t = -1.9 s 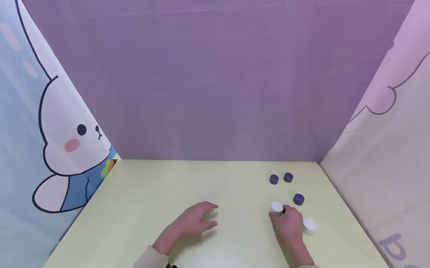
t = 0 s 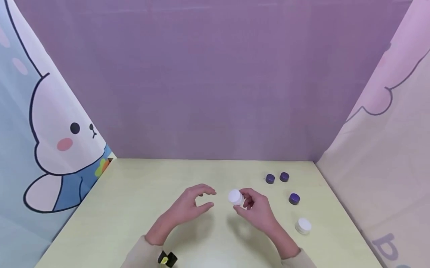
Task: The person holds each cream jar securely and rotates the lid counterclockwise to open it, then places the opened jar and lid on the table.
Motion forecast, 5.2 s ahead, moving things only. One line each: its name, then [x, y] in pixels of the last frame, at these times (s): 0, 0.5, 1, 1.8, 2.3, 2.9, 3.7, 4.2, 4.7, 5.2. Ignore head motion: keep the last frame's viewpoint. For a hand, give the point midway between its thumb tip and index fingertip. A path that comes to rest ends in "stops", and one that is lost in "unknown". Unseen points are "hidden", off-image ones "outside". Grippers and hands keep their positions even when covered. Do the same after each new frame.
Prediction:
small white jar body: [238, 199] [230, 199] [226, 203] [223, 208] [222, 208] [225, 209] [226, 205] stops
small white jar lid: [234, 196] [226, 196] [222, 201] [219, 206] [217, 206] [220, 207] [222, 204] stops
left hand: [214, 200] [217, 197] [217, 202] [219, 209] [219, 210] [216, 208] [216, 205] [221, 209] stops
right hand: [235, 201] [227, 202] [222, 206] [220, 210] [217, 211] [221, 210] [222, 207] stops

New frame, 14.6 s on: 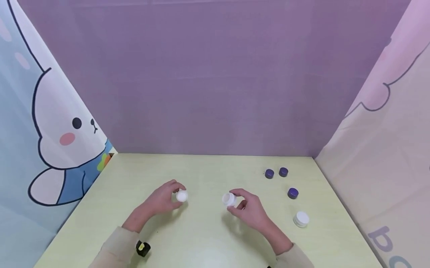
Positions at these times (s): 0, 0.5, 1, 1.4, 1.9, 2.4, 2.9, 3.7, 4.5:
small white jar body: [229, 199] [230, 201] [231, 202] [232, 203] [232, 204] [232, 201] [232, 191] [235, 176] [238, 172]
small white jar lid: [182, 196] [182, 189] [181, 180] stops
left hand: [182, 198] [181, 191] [181, 183] [179, 184] [179, 184] [182, 182] [190, 188] [199, 217] [196, 217]
right hand: [228, 202] [228, 203] [229, 205] [230, 206] [230, 207] [230, 205] [230, 194] [234, 178] [237, 174]

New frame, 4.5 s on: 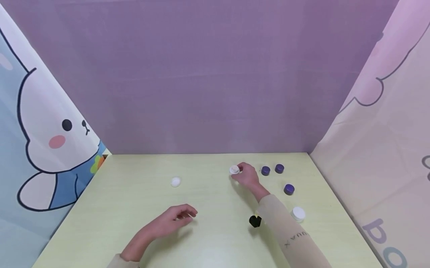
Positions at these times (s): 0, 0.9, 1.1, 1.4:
left hand: [192, 217] [196, 214] [201, 208] [208, 199]
right hand: [233, 172] [237, 173] [238, 170] [247, 167]

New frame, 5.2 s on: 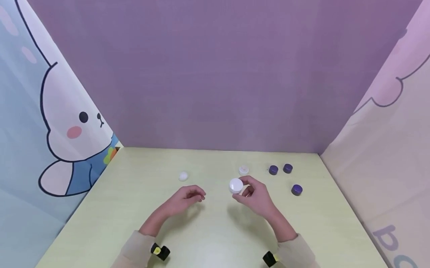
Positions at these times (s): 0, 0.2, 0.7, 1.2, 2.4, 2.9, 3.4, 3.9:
larger white cream jar: [236, 186] [230, 187] [225, 193] [224, 193] [214, 202] [216, 204] [218, 206] [221, 206]
left hand: [201, 198] [201, 197] [203, 192] [207, 192] [210, 203] [213, 206] [215, 210] [219, 210]
right hand: [233, 191] [229, 190] [224, 197] [223, 197] [214, 205] [215, 206] [217, 209] [220, 209]

